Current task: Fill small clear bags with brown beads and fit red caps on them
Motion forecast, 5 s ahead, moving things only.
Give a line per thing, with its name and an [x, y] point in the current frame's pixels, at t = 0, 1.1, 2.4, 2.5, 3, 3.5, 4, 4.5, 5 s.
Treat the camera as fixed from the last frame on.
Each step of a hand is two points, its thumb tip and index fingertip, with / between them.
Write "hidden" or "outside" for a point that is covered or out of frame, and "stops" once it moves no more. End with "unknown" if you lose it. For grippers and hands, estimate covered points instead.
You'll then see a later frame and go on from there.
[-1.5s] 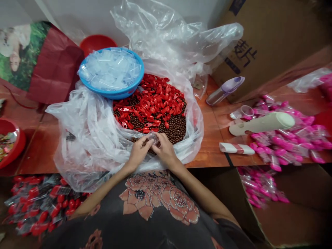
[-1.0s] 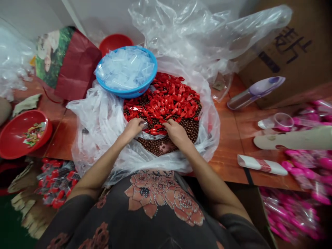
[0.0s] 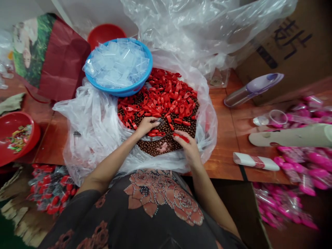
small clear plastic container: [158, 122] [160, 128] [165, 127] [168, 129] [167, 131] [165, 137] [162, 140] [160, 139] [160, 135]
red plastic cap: [182, 138] [169, 125] [182, 122] [181, 119] [173, 120] [167, 126] [167, 129] [165, 128] [165, 131]
left hand: [161, 124]/[161, 120] [164, 132]/[165, 125] [167, 131]/[168, 122] [171, 133]/[172, 124] [169, 132]/[170, 124] [162, 136]/[167, 130] [158, 137]/[164, 133] [158, 143]/[164, 132] [162, 141]/[165, 131]
right hand: [176, 137]/[174, 132] [173, 126]/[169, 120] [183, 125]/[179, 117] [182, 123]/[178, 114] [177, 123]/[172, 116] [171, 127]/[165, 120] [171, 130]/[166, 123] [168, 130]/[163, 122] [170, 135]/[165, 127]

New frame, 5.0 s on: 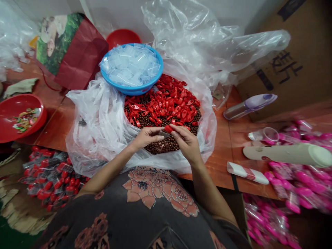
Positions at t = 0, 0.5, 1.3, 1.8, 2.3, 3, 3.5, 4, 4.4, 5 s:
small clear plastic container: [163, 133] [163, 131] [163, 138] [155, 141] [78, 123] hidden hidden hidden hidden hidden
red plastic cap: [168, 129] [166, 130] [165, 131] [156, 134] hidden hidden hidden hidden hidden hidden
small clear plastic container: hidden hidden hidden hidden hidden hidden hidden [153, 117] [148, 126] [157, 124]
left hand: [164, 138]/[168, 129] [164, 134]/[166, 125] [162, 126]/[165, 122] [156, 125]/[162, 127] [79, 114]/[79, 115] [143, 94]/[148, 94] [141, 80]/[141, 75] [147, 128]/[159, 118] [149, 129]/[151, 122] [158, 126]/[156, 118]
right hand: [173, 133]/[169, 125] [170, 136]/[165, 127] [158, 142]/[165, 124] [151, 145]/[155, 130] [166, 132]/[164, 131] [157, 129]/[151, 125] [169, 127]/[168, 122] [173, 129]/[176, 121] [170, 134]/[171, 127] [174, 135]/[174, 128]

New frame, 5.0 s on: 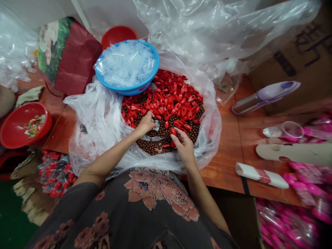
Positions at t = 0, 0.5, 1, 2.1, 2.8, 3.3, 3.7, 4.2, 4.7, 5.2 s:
small clear plastic container: [156, 124] [163, 120] [163, 125] [164, 126] [162, 131] [160, 130] [161, 136] [159, 139] [157, 141] [159, 142]
red plastic cap: [174, 131] [176, 130] [176, 127] [177, 126] [168, 126] [176, 125] [165, 128] [161, 131] stops
left hand: [157, 126]/[154, 118] [167, 124]/[160, 117] [163, 128]/[161, 119] [163, 128]/[164, 122] [162, 133]/[164, 125] [158, 135]/[161, 125] [160, 138]/[164, 128] [158, 128]/[163, 127] stops
right hand: [172, 136]/[173, 128] [175, 135]/[177, 126] [177, 131]/[178, 124] [177, 130]/[178, 123] [171, 129]/[168, 120] [176, 129]/[176, 121] [167, 131]/[163, 125] [155, 143]/[161, 129] [167, 133]/[167, 125] [154, 145]/[158, 127]

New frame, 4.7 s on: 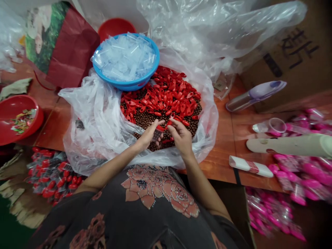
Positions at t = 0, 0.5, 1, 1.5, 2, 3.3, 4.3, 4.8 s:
small clear plastic container: [157, 136] [159, 136] [151, 139] [122, 136] hidden [77, 125] stops
red plastic cap: [160, 129] [160, 128] [151, 132] [123, 130] hidden [75, 119] stops
small clear plastic container: hidden hidden hidden hidden hidden [146, 112] [150, 119] [162, 119]
small clear plastic container: hidden hidden hidden hidden hidden [152, 109] [182, 117] [182, 116]
left hand: [157, 119]/[166, 122] [158, 121]/[165, 123] [149, 126]/[155, 122] [111, 128]/[117, 123] [75, 115]/[68, 108] [146, 111]/[147, 108] [152, 122]/[152, 121] [164, 120]/[162, 118]
right hand: [168, 128]/[168, 120] [155, 140]/[159, 122] [149, 143]/[150, 127] [135, 148]/[132, 130] [142, 138]/[137, 131] unknown

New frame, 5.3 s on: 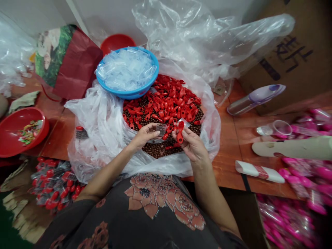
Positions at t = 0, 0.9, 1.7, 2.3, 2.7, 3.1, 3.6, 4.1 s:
small clear plastic container: [160, 130] [164, 138] [163, 144] [161, 148] [160, 148] [161, 151] [163, 150] [162, 153]
red plastic cap: [179, 134] [180, 131] [174, 132] [175, 139] [166, 143] stops
left hand: [161, 133]/[162, 127] [164, 142]/[165, 135] [162, 147]/[164, 140] [161, 153]/[163, 146] [162, 154]/[163, 145] [163, 158]/[164, 147] [163, 155]/[160, 146] [160, 154]/[159, 148]
right hand: [181, 131]/[179, 126] [180, 132]/[180, 123] [178, 138]/[177, 129] [178, 143]/[179, 129] [167, 150]/[165, 142] [169, 151]/[166, 143] [158, 156]/[163, 138] [158, 159]/[161, 145]

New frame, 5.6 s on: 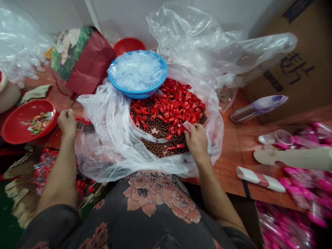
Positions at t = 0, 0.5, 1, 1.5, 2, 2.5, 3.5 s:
small clear plastic container: [187, 127] [173, 127] [155, 128] [166, 124] [166, 121] [160, 129] [164, 135]
right hand: [188, 131]/[187, 124] [176, 131]/[176, 125] [176, 130]/[171, 129] [179, 131]/[174, 127] [179, 131]/[174, 127] [167, 133]/[163, 130] [170, 133]/[170, 127]

